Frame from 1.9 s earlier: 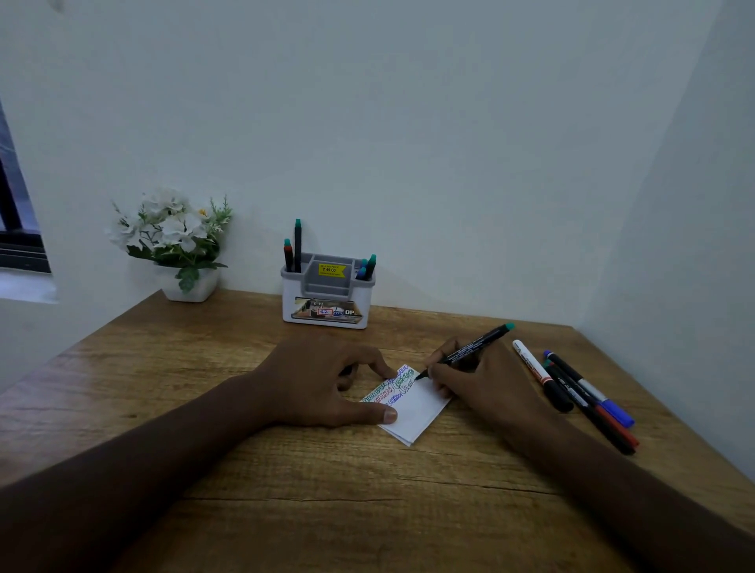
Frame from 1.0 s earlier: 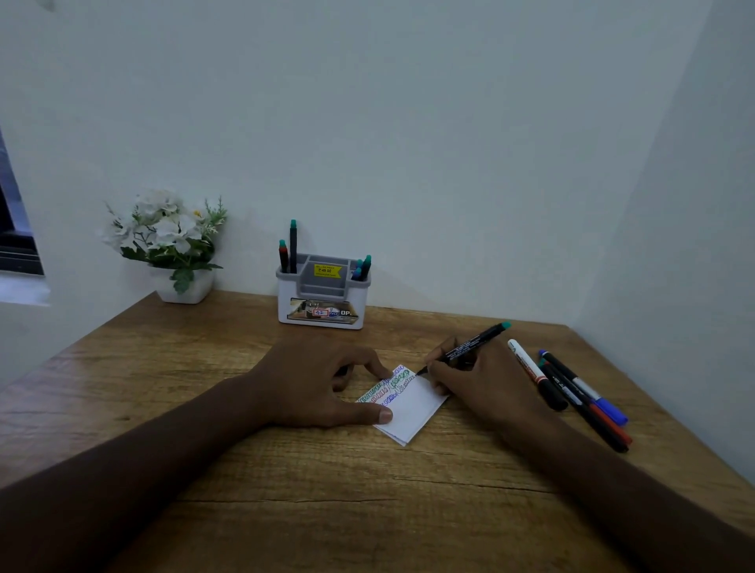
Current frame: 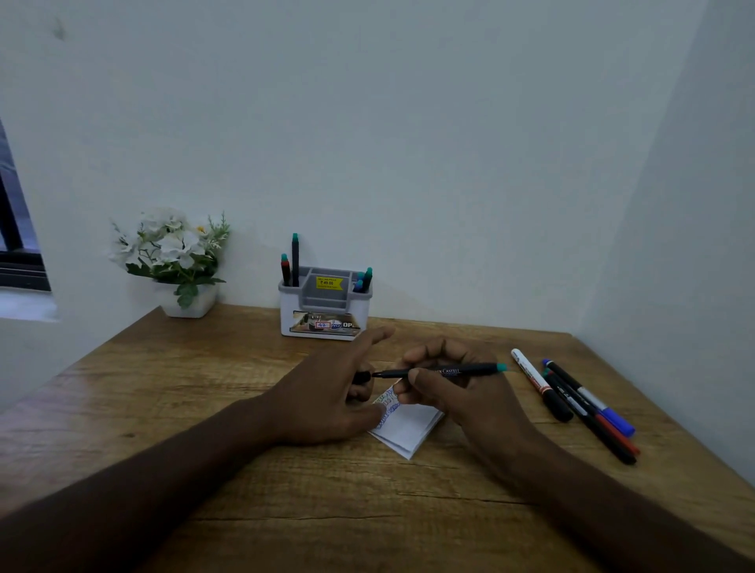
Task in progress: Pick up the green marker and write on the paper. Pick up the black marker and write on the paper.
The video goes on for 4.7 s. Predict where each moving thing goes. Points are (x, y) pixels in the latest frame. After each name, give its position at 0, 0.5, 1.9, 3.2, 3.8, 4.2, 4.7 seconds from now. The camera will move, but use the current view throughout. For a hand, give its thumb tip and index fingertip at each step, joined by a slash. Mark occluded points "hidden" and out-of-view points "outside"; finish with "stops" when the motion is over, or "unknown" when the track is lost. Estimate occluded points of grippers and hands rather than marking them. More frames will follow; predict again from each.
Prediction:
black marker with green end: (446, 371) (427, 374) (297, 234) (293, 271) stops
white whiteboard marker with black cap: (540, 384) (540, 384) (540, 384) (525, 362) (424, 346) (419, 357) (420, 354)
left hand: (388, 404)/(403, 320) (399, 403)/(420, 344) (298, 225)/(298, 187) (380, 392)/(386, 377) (390, 375)/(401, 349) (398, 376)/(406, 379) (402, 372)/(415, 362)
right hand: (417, 373)/(411, 363) (392, 390)/(411, 385) (425, 367)/(419, 356) (513, 371)/(528, 368) (406, 364)/(414, 349) (399, 367)/(409, 362) (403, 363)/(397, 359)

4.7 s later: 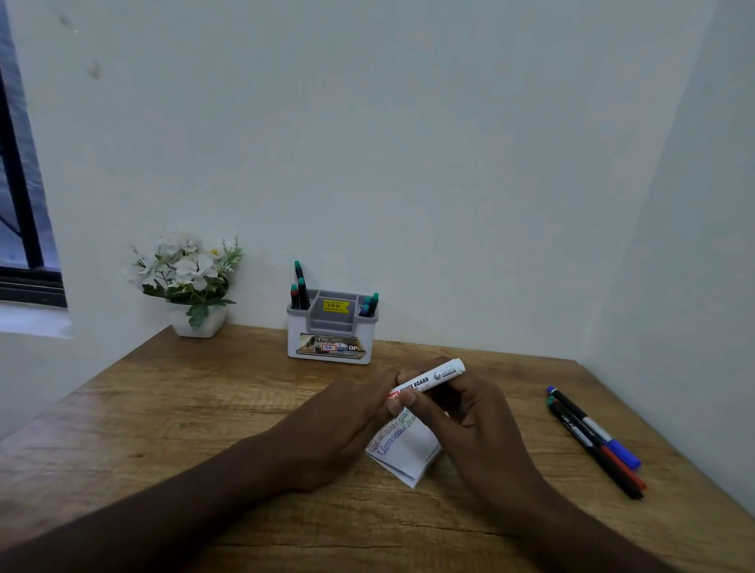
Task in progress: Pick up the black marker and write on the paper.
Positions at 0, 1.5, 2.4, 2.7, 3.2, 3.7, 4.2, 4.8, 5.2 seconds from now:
white whiteboard marker with black cap: (425, 380) (435, 414) (437, 411) (441, 410) (445, 407) (448, 406) (454, 401) stops
left hand: (407, 398)/(419, 389) (382, 426)/(400, 408) stops
right hand: (408, 389)/(401, 385) (408, 438)/(422, 415) (410, 431)/(427, 413) (412, 431)/(420, 418) (421, 424)/(422, 422) (422, 422)/(425, 418) (424, 421)/(429, 418) (429, 420)/(429, 421) (427, 415)/(429, 413)

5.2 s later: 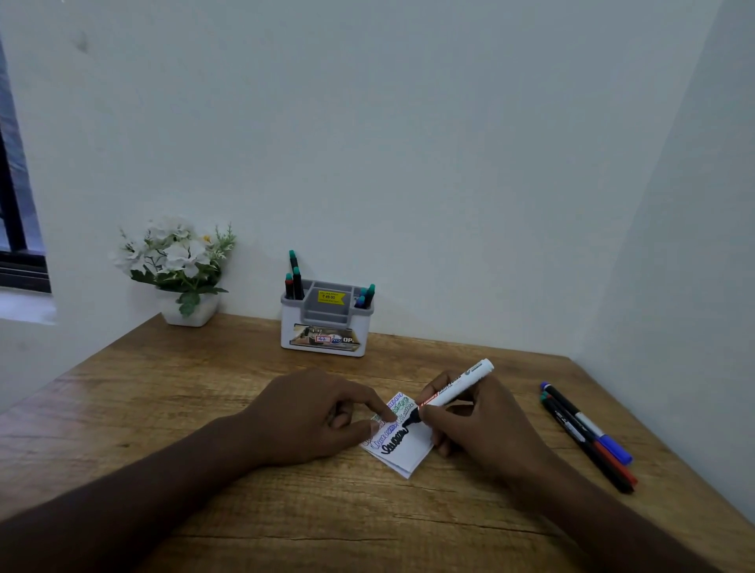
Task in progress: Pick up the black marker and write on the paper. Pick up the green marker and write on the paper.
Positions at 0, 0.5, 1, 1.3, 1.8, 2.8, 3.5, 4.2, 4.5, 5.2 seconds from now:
white whiteboard marker with black cap: (452, 391) (456, 389) (487, 364) (488, 364) (455, 369) (425, 382) (424, 372) (320, 263) (298, 235) (293, 278)
left hand: (380, 419)/(396, 405) (379, 421)/(396, 408) (380, 422)/(396, 407) (356, 377)/(375, 352) (359, 400)/(384, 363) (380, 407)/(397, 384) (392, 399)/(396, 392) (336, 291)/(309, 204) (305, 226)/(295, 192) (368, 359)/(371, 352)
right hand: (422, 408)/(424, 406) (425, 406)/(430, 404) (454, 373)/(454, 374) (464, 367)/(457, 372) (451, 370)/(445, 367) (433, 378)/(426, 378) (428, 370)/(421, 374) (407, 397)/(419, 345) (410, 401)/(414, 355) (501, 382)/(488, 385)

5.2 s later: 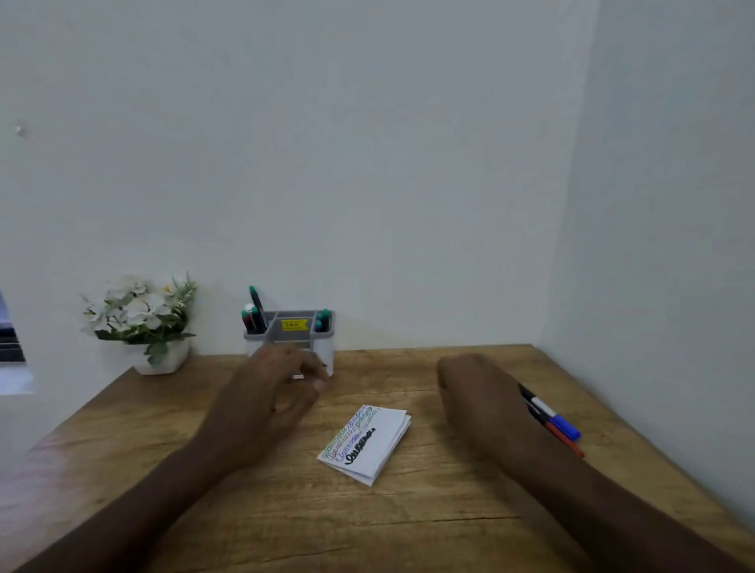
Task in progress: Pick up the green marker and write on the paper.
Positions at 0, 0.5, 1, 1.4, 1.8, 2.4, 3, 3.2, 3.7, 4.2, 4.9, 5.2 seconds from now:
black marker with green end: (537, 417) (536, 437) (512, 419) (390, 373) (376, 389) (382, 381) (429, 376) (417, 383) (412, 391) (421, 394) stops
left hand: (320, 384)/(323, 376) (350, 458)/(368, 420) (347, 443)/(360, 418) (352, 410)/(370, 381) (353, 410)/(381, 392) (352, 402)/(374, 394) (351, 452)/(359, 411) stops
right hand: (454, 383)/(443, 387) (502, 394)/(503, 391) (480, 393)/(491, 394) (386, 375)/(390, 365) (360, 398)/(352, 397) (363, 397)/(349, 398) (395, 389)/(392, 376) (385, 402)/(380, 406) (388, 420)/(382, 418) (395, 419)/(383, 415) (387, 415)/(379, 416) (392, 415)/(385, 420)

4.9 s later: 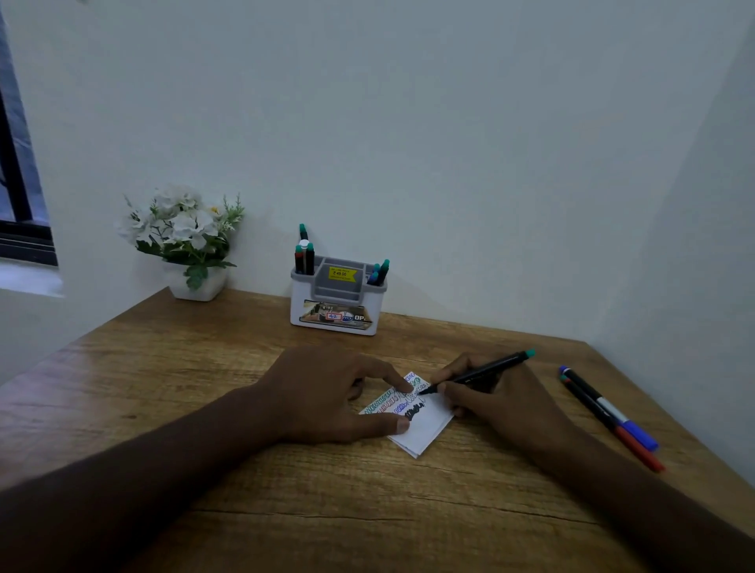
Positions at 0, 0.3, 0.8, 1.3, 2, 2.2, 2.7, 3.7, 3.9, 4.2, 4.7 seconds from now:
black marker with green end: (478, 372) (483, 371) (485, 366) (485, 367) (488, 365) (489, 364) (491, 361) (485, 357) (478, 359) (450, 368) (452, 362)
left hand: (410, 417)/(410, 376) (410, 418)/(410, 377) (410, 419)/(412, 377) (411, 417)/(412, 376) (410, 417)/(410, 376) (410, 418)/(409, 375) (410, 416)/(411, 376) (389, 364)/(408, 366) (393, 367)/(410, 373) (404, 379)/(424, 366) (416, 380)/(426, 370)
right hand: (444, 385)/(436, 384) (448, 386)/(442, 389) (451, 380)/(445, 385) (452, 380)/(446, 384) (453, 375)/(448, 380) (454, 374)/(449, 378) (455, 372)/(451, 379) (469, 360)/(460, 354) (468, 362)/(457, 354) (443, 372)/(447, 357) (425, 366)/(426, 370)

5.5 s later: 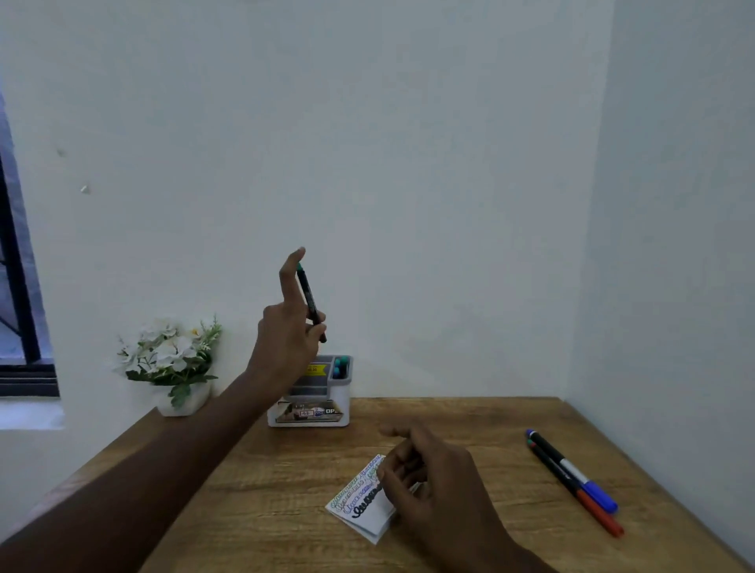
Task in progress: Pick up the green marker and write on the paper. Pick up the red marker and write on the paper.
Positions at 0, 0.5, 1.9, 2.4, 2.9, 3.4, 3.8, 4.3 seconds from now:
black marker with green end: (310, 302) (336, 361) (333, 368) stops
black marker with red cap: (576, 489) (576, 489) (435, 442) (415, 439) (399, 443) (395, 454) (388, 446) (429, 454)
marker with blue cap: (571, 469) (571, 469) (456, 445) (457, 452) (460, 461) (462, 472) stops
left hand: (322, 328)/(303, 253) (320, 355)/(334, 343) (347, 478)/(357, 467) (343, 456)/(360, 447) (368, 478)/(385, 497) (361, 470)/(382, 454) (359, 476)/(373, 450) (354, 499)/(366, 470)
right hand: (384, 469)/(378, 431) (386, 469)/(380, 441) (440, 449)/(445, 442) (413, 420)/(426, 424) (381, 455)/(375, 455) (367, 464)/(353, 462) (390, 444)/(370, 447) (391, 488)/(392, 465)

